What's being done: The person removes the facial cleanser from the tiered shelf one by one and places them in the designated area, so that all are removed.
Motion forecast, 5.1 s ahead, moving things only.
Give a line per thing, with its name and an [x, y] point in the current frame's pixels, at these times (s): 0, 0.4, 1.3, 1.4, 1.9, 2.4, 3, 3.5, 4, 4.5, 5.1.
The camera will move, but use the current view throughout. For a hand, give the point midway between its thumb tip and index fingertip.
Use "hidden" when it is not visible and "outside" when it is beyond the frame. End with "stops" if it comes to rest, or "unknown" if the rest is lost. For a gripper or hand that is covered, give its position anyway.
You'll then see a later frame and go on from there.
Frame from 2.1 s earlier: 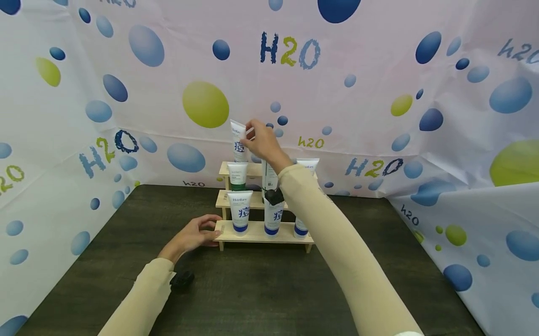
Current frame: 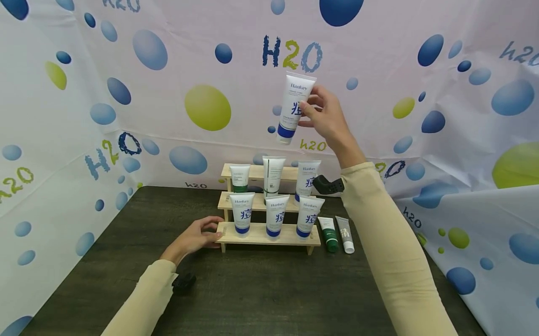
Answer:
white cleanser tube with blue band: [293, 108] [315, 117] [350, 141] [352, 145] [356, 167] [359, 184] [367, 200] [367, 208] [366, 213] [367, 220] [366, 226]
right hand: [300, 96] [321, 104] [359, 129] [361, 134] [363, 155] [366, 173] [373, 189] [373, 197] [372, 203] [374, 210] [374, 216]

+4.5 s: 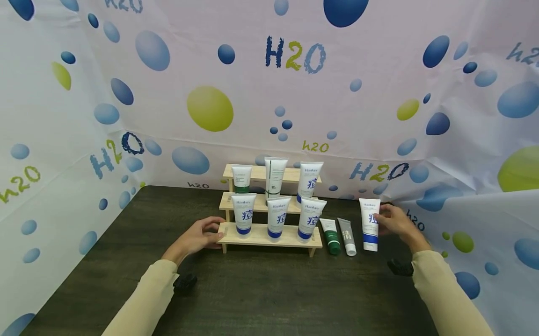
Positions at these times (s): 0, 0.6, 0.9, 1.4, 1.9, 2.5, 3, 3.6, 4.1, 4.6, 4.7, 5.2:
white cleanser tube with blue band: [370, 223] [369, 230] [368, 234] stops
right hand: [377, 214] [377, 219] [375, 222] [374, 226] [375, 227] [375, 228] [374, 228] [376, 226] [368, 208] [344, 194] [340, 191] [320, 185]

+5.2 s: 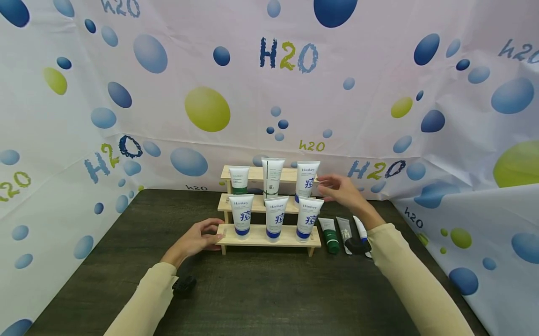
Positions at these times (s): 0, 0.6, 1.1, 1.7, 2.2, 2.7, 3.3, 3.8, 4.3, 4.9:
white cleanser tube with blue band: [305, 182] [305, 182] [306, 181] [324, 176] [336, 177] [349, 181] [368, 190] [381, 201] [387, 215] [390, 230]
right hand: [317, 184] [306, 184] [308, 185] [325, 176] [337, 176] [350, 180] [370, 189] [384, 199] [393, 213] [395, 226]

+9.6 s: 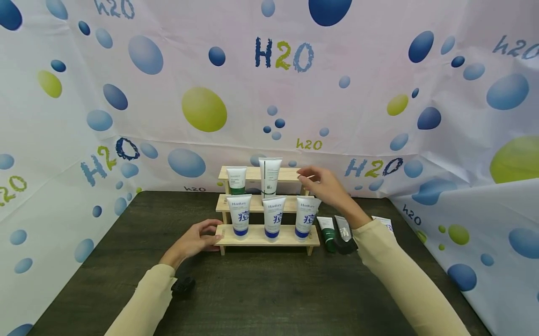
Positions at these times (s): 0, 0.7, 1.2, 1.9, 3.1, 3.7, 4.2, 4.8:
tall white cleanser tube with green cap: [269, 180] [269, 180] [270, 180] [281, 178] [331, 173] [342, 181] [352, 188] [365, 194]
right hand: [298, 176] [276, 172] [272, 177] [283, 174] [333, 168] [345, 174] [355, 180] [368, 187]

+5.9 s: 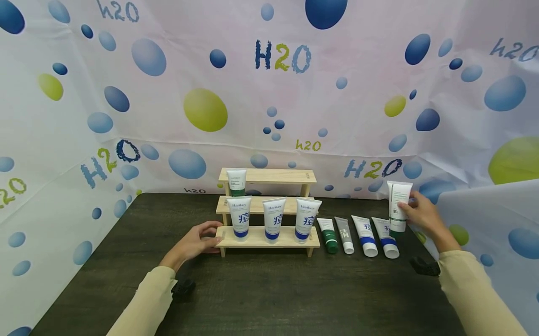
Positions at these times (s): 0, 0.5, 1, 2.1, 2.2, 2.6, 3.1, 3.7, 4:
tall white cleanser tube with green cap: [398, 209] [405, 221] [411, 232] [410, 239] stops

